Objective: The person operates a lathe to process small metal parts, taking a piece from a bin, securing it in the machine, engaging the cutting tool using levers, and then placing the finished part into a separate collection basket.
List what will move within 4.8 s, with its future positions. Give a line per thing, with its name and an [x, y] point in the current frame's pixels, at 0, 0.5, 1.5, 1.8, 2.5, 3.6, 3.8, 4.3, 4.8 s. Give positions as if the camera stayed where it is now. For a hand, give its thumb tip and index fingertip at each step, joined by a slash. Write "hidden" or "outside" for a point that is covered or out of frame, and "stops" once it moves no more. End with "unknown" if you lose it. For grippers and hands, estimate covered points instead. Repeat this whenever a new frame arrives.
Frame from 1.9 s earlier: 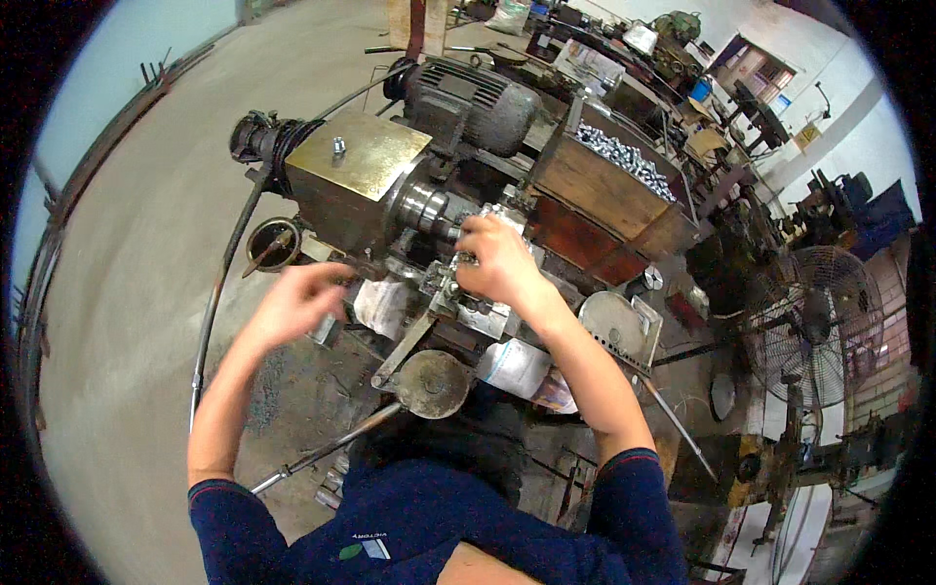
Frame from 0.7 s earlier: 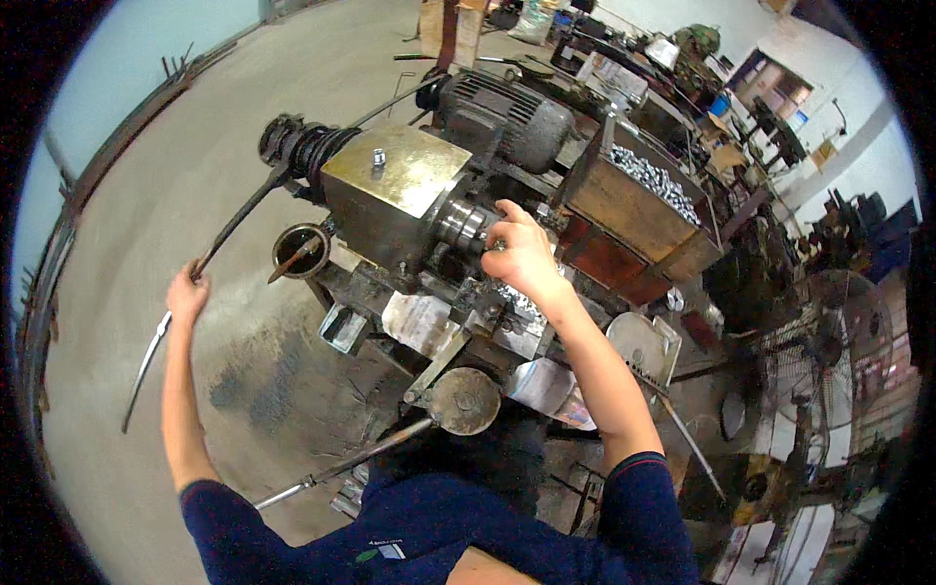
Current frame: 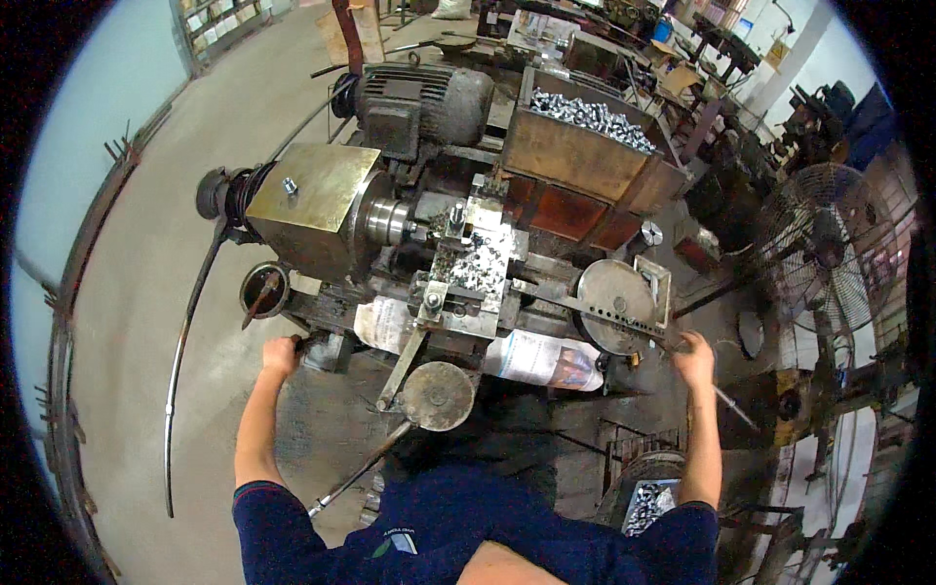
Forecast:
long curved clamping lever: [184, 336] [184, 336] [184, 336] [184, 336] [184, 336] [220, 344] [216, 342] [220, 297] [245, 277]
steel feed lever on round disc: [717, 390] [654, 417] [700, 384] [707, 368] [711, 385] stops
lathe carriage with tool post: [475, 263] [452, 263] [445, 267] [449, 268] [470, 268] stops
small shiny metal part: [418, 230] [418, 230] [418, 230] [418, 230] [418, 230] [517, 138] hidden hidden hidden
left hand: [293, 355]/[293, 346] [278, 385]/[278, 372] [317, 351]/[305, 347] [320, 354]/[306, 355] [265, 340]/[263, 327] [234, 357]/[236, 355] [227, 358]/[229, 358] [218, 349]/[224, 340] [232, 353]/[236, 341]
right hand: [675, 355]/[684, 334] [654, 451]/[668, 444] [700, 392]/[709, 391] [706, 371]/[713, 367] [607, 312]/[612, 280] [519, 179]/[521, 154] [569, 200]/[567, 157] [705, 459]/[711, 455] [676, 517]/[676, 523]

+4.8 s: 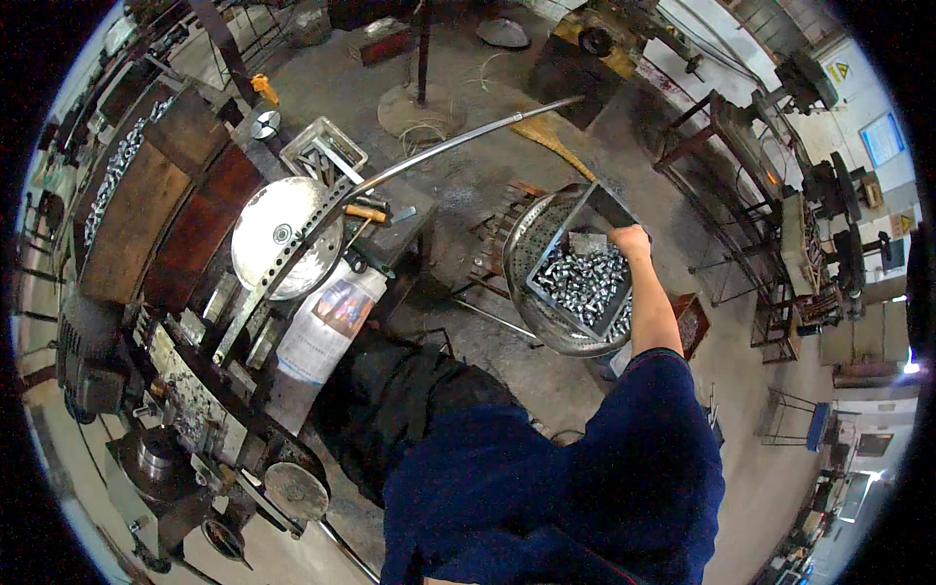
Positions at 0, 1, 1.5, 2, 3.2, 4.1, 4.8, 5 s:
long curved clamping lever: [202, 573] [206, 578] outside outside outside outside outside outside
small shiny metal part: hidden hidden hidden [308, 248] [156, 435] [220, 530] [162, 421] [163, 431]
left hand: outside outside/[258, 583] outside outside/[264, 584] outside [230, 540]/[215, 526] outside outside
right hand: [618, 234]/[624, 236] [608, 237]/[614, 233] [598, 224]/[611, 216] [342, 252]/[317, 248] [177, 438]/[164, 430] [197, 506]/[226, 509] [183, 426]/[174, 413] [179, 437]/[170, 427]

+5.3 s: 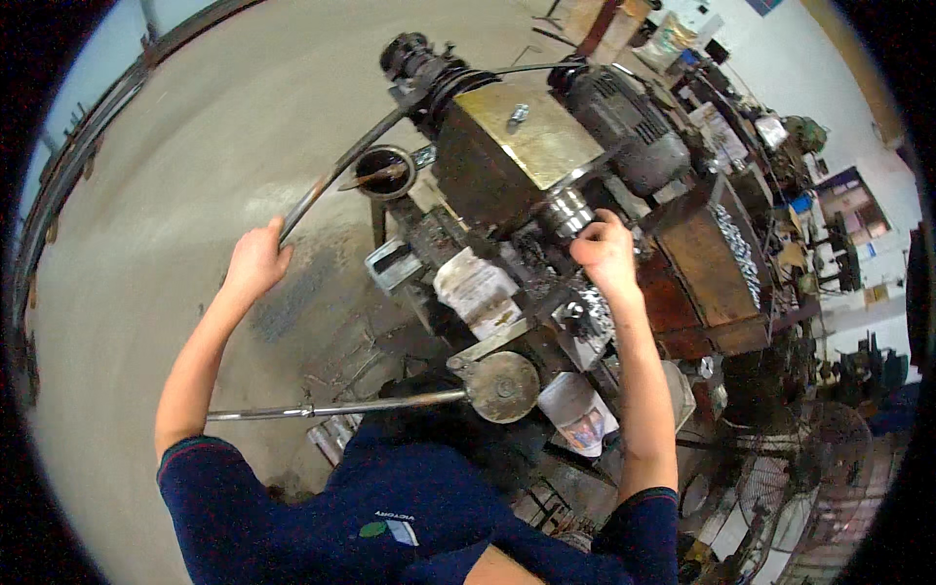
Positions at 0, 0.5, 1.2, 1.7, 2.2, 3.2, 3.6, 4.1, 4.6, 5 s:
long curved clamping lever: [290, 222] [239, 155] [241, 182] [240, 177] [257, 178] stops
steel feed lever on round disc: [672, 513] [672, 513] [672, 513] [672, 513] [672, 513] [644, 503] [589, 514] [601, 514] [664, 495] [666, 498]
lathe carriage with tool post: [588, 310] [588, 310] [588, 310] [588, 310] [588, 310] [546, 277] [553, 275] [545, 271] [532, 270] [540, 274]
left hand: [283, 247]/[275, 235] [228, 165]/[226, 161] [241, 191]/[236, 186] [238, 184]/[233, 181] [268, 181]/[260, 169] [322, 268]/[323, 256] [322, 283]/[323, 272] [348, 259]/[350, 249] [380, 258]/[356, 258] [377, 260]/[366, 249]
right hand: [577, 245]/[584, 239] [587, 240]/[593, 238] [645, 315]/[644, 290] [664, 356]/[663, 334] [670, 402]/[674, 382] [639, 517]/[645, 518] [564, 539]/[572, 540] [588, 535]/[590, 542] [666, 501]/[670, 502] [662, 502]/[677, 503]

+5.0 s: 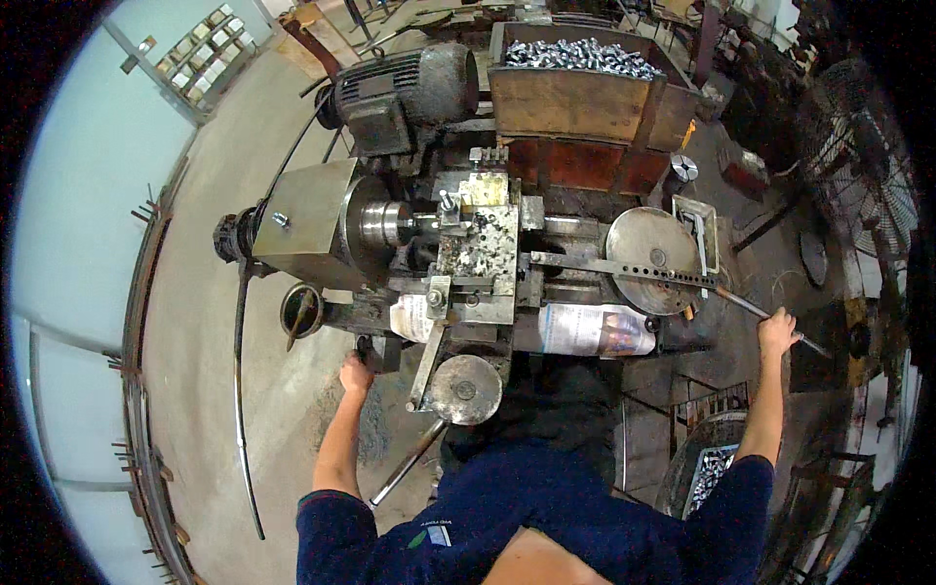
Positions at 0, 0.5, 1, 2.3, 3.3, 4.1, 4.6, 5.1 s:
long curved clamping lever: [238, 383] [238, 383] [251, 388] [260, 354] [282, 327] [273, 339] [263, 383] [254, 438]
steel feed lever on round disc: [768, 317] [776, 340] stops
small shiny metal part: [424, 222] [424, 222] [403, 222] hidden hidden hidden hidden hidden
small shiny metal part: hidden hidden hidden hidden hidden hidden [768, 427] [608, 295]
left hand: [368, 356]/[356, 356] [316, 353]/[315, 344] [254, 390]/[255, 405] [276, 382]/[274, 375] [306, 370]/[303, 357] [301, 365]/[296, 352] [319, 350]/[318, 322] [559, 277]/[586, 309]
right hand: [769, 323]/[783, 310] [588, 286]/[576, 242] [419, 245]/[420, 231] [710, 310]/[714, 281] [738, 483]/[744, 484] [741, 472]/[747, 474] [765, 432]/[768, 425] [645, 333]/[619, 310]

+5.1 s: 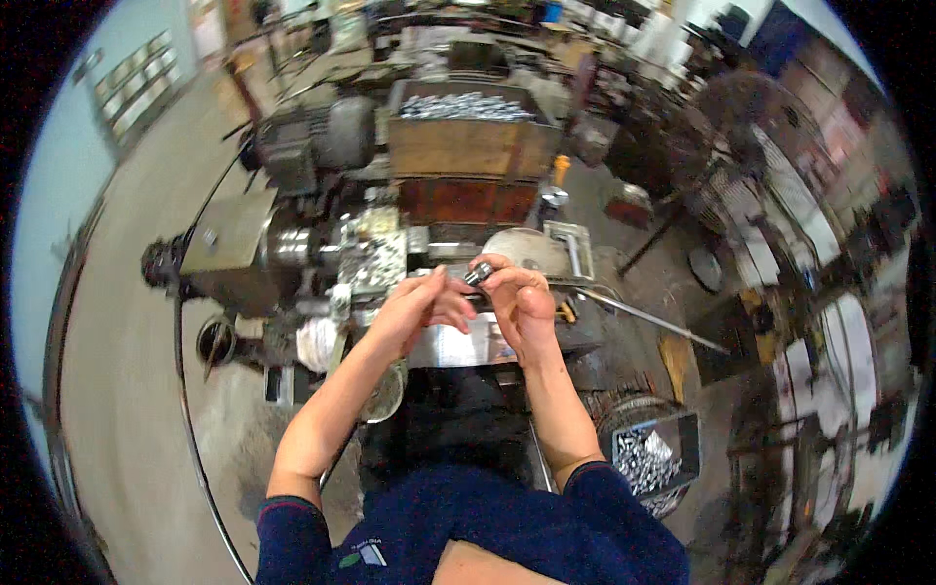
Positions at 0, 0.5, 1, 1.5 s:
small shiny metal part: [478, 273] [437, 273] [420, 288] [407, 288]
left hand: [438, 266]/[464, 294] [420, 270]/[431, 288] [414, 274]/[418, 305] [403, 300]/[406, 308]
right hand: [513, 300]/[489, 284] [464, 307]/[450, 294] [441, 322]/[424, 302] [428, 317]/[414, 303]

